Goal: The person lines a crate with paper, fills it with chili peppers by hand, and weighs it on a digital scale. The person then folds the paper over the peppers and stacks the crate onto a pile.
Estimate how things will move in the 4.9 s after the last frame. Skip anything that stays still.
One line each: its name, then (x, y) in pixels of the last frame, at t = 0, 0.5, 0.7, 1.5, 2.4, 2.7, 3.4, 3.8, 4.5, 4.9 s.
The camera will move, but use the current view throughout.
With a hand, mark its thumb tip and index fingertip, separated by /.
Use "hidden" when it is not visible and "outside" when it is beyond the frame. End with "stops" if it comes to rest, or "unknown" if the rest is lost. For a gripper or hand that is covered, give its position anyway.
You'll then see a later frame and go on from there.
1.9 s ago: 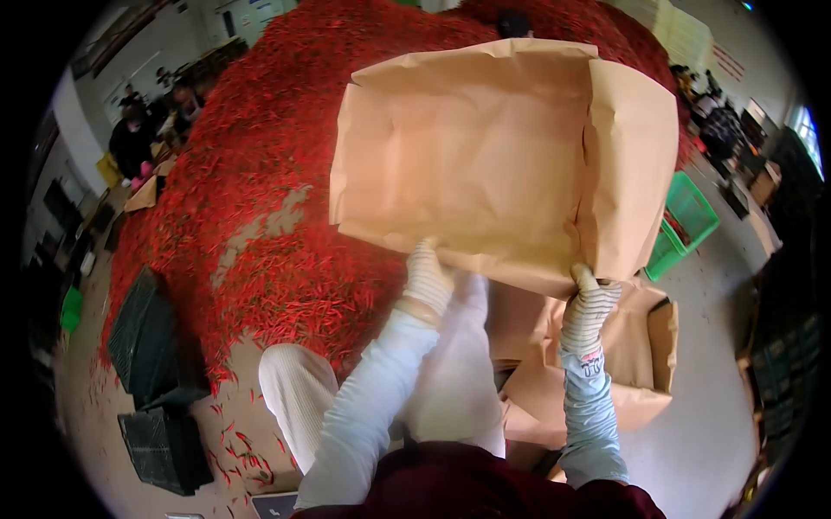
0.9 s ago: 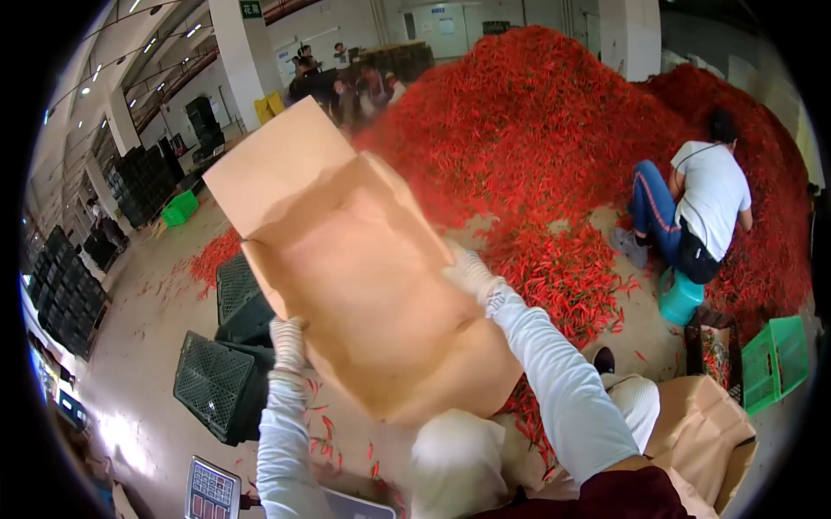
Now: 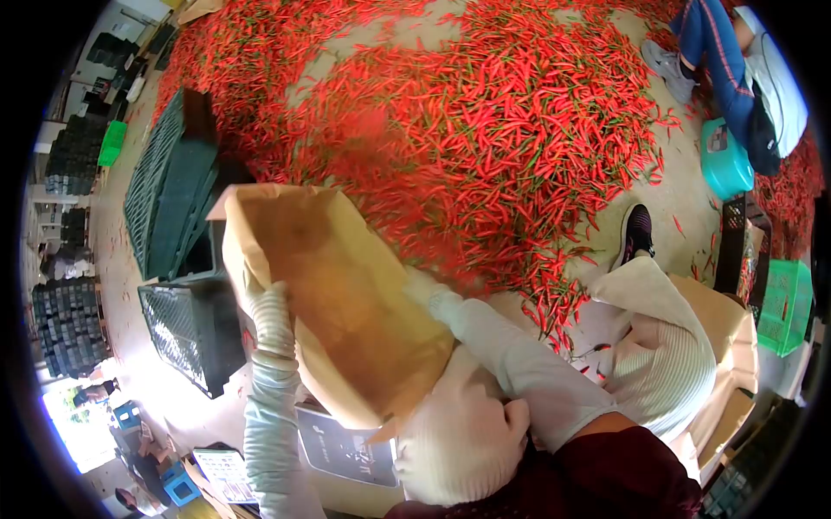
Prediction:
crate lined with brown paper: (338, 305) (367, 241) (365, 227) (366, 234) (391, 191) (370, 213) (322, 231) (328, 201) (302, 187) (306, 189)
heap of red chili peppers: hidden hidden (504, 179) (461, 168) (432, 195) (398, 230) (376, 246) (373, 207) (375, 216) (380, 217)
left hand: (276, 279)/(248, 246) (295, 235)/(266, 196) (296, 232)/(258, 190) (297, 222)/(260, 178) (323, 212)/(279, 168) (312, 220)/(271, 184) (299, 226)/(259, 202) (298, 236)/(268, 210) (298, 234)/(257, 208) (300, 228)/(261, 204)
right hand: (394, 285)/(397, 269) (570, 103)/(579, 100) (577, 83)/(588, 84) (378, 222)/(377, 185) (466, 158)/(454, 160) (328, 285)/(315, 250) (423, 219)/(425, 207) (367, 105)/(370, 112) (384, 111)/(404, 96) (381, 146)/(389, 148)

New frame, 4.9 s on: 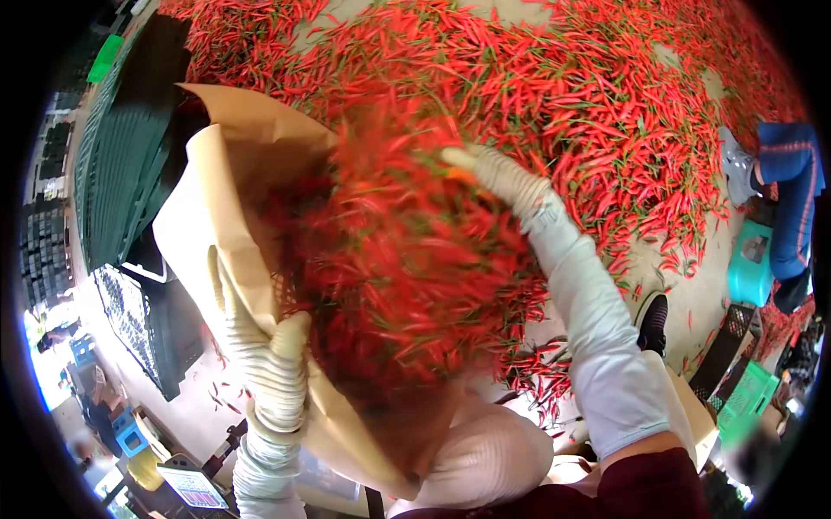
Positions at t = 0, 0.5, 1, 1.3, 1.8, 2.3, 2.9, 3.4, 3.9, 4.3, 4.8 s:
crate lined with brown paper: (312, 292) (355, 317) (330, 313) (306, 323) (278, 339) (301, 328) stops
heap of red chili peppers: (396, 253) (403, 287) (406, 264) (371, 268) (251, 329) (267, 334) (294, 330) (270, 347) (296, 337) (292, 345) (288, 340)
left hand: (292, 324)/(225, 254) (282, 326)/(227, 259) (291, 331)/(228, 257) (264, 346)/(212, 277) (235, 372)/(234, 359) (199, 374)/(180, 349) (238, 331)/(211, 309) (223, 308)/(192, 301) (231, 319)/(212, 296) (217, 300)/(194, 280) (238, 317)/(223, 291)
right hand: (427, 163)/(430, 156) (303, 290)/(294, 242) (536, 183)/(551, 173) (468, 195)/(460, 187) (229, 306)/(233, 247) (262, 405)/(239, 377) (331, 439)/(313, 433) (205, 314)/(182, 285) (240, 316)/(233, 294) (222, 284)/(210, 248) (542, 302)/(555, 287)

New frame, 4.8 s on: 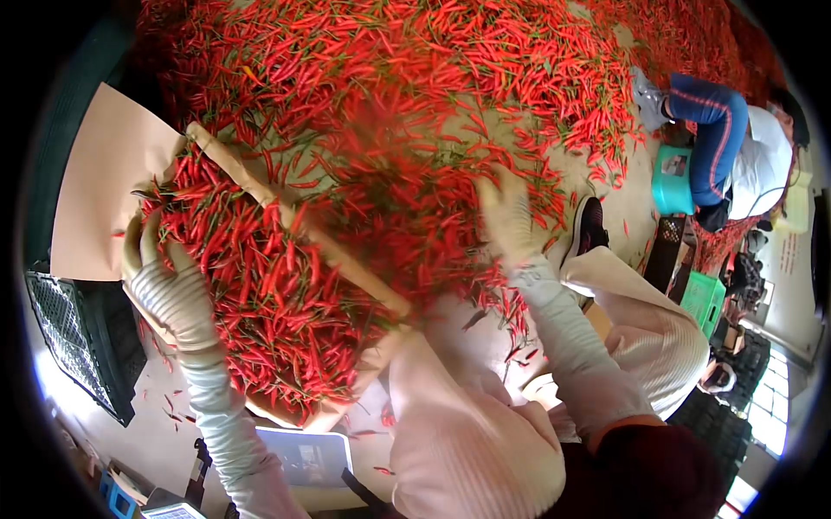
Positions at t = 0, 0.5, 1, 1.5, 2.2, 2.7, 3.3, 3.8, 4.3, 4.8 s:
heap of red chili peppers: (260, 279) (260, 279) (260, 279) (260, 279) (260, 279) (260, 279) (260, 279) (260, 279) (228, 304) (236, 293)
double handful of red chili peppers: hidden (432, 225) (427, 229) (395, 183) hidden hidden hidden hidden hidden hidden
double handful of red chili peppers: hidden hidden hidden hidden (366, 68) (366, 65) (420, 98) (238, 358) (232, 368) hidden
left hand: (194, 226)/(181, 186) (371, 155)/(345, 139) (411, 207)/(388, 199) (369, 248)/(358, 220) (227, 196)/(206, 170) (299, 33)/(262, 34) (405, 84)/(384, 94) (241, 387)/(220, 365) (212, 355)/(170, 341) (170, 299)/(147, 279)
right hand: (499, 195)/(507, 182) (532, 300)/(545, 292) (457, 231)/(457, 216) (425, 208)/(391, 200) (500, 129)/(500, 124) (434, 50)/(449, 59) (459, 75)/(431, 79) (279, 336)/(261, 284) (280, 316)/(242, 305) (285, 369)/(247, 334)

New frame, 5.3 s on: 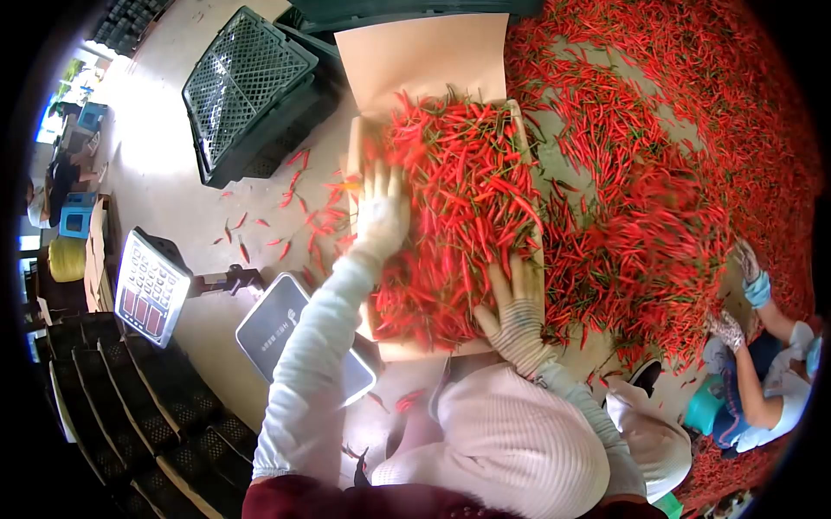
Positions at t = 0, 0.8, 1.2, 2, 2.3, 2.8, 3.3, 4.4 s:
crate lined with brown paper: (448, 227) (448, 227) (448, 227) (432, 238) (444, 240) (459, 252) (474, 262) (469, 261)
heap of red chili peppers: (448, 221) (452, 218) (439, 218) (424, 232) (437, 234) (466, 258) (481, 266) (470, 263)
left hand: (402, 196)/(392, 159) (397, 212)/(399, 192) (436, 362)/(445, 353) (370, 338)/(373, 324) (327, 312)/(344, 296) (333, 338)/(344, 314) (391, 325)/(395, 309) (647, 296)/(658, 292)
right hand: (478, 313)/(493, 269) (514, 313)/(518, 279) (495, 148)/(486, 128) (518, 126)/(524, 132) (581, 160)/(570, 176) (597, 195)/(586, 217) (561, 206)/(548, 218) (713, 249)/(703, 235)

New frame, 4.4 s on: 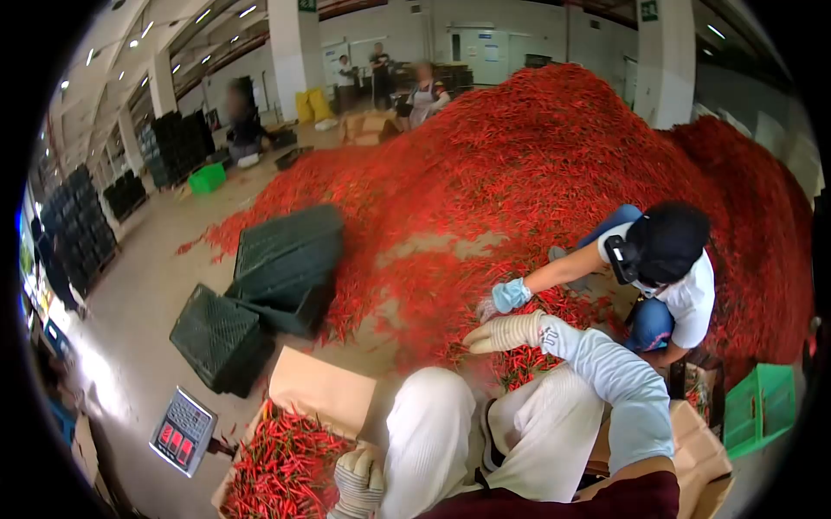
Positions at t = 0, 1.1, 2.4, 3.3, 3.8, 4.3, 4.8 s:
left hand: (375, 459)/(376, 451) (373, 479)/(368, 465) (368, 483)/(360, 470) (411, 474)/(428, 471) (419, 483)/(431, 483) (413, 485)/(425, 485) (410, 486)/(425, 484)
right hand: (471, 355)/(464, 351) (422, 376)/(418, 370) (404, 378)/(405, 370) (298, 446)/(269, 433) (291, 518)/(250, 513) (279, 506)/(254, 508) (262, 488)/(236, 486)

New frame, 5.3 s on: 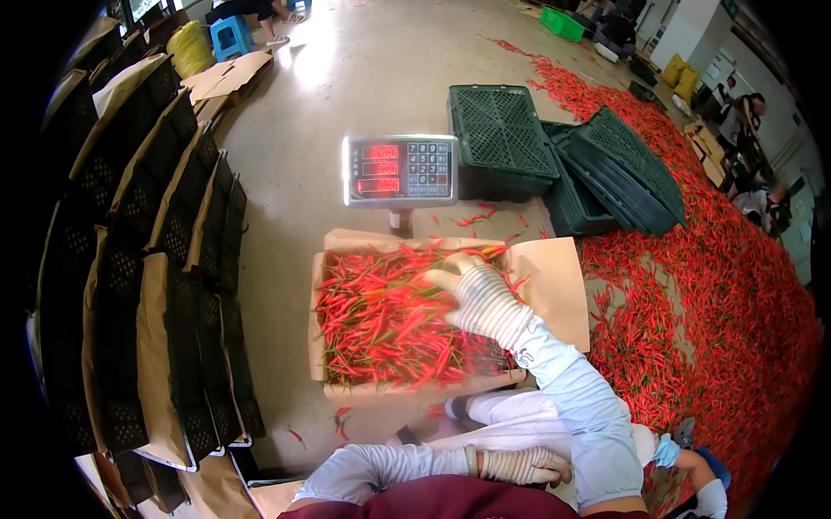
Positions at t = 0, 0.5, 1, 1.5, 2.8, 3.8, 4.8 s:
small handful of red chili peppers: (428, 292) (436, 286) (435, 281) (481, 278) hidden hidden hidden
small handful of red chili peppers: hidden hidden hidden hidden (431, 315) (463, 304) (668, 348)
right hand: (448, 312)/(429, 275) (455, 305)/(440, 267) (454, 297)/(437, 260) (514, 297)/(504, 258) (452, 349)/(427, 324) (484, 307)/(460, 281) (673, 360)/(678, 328)

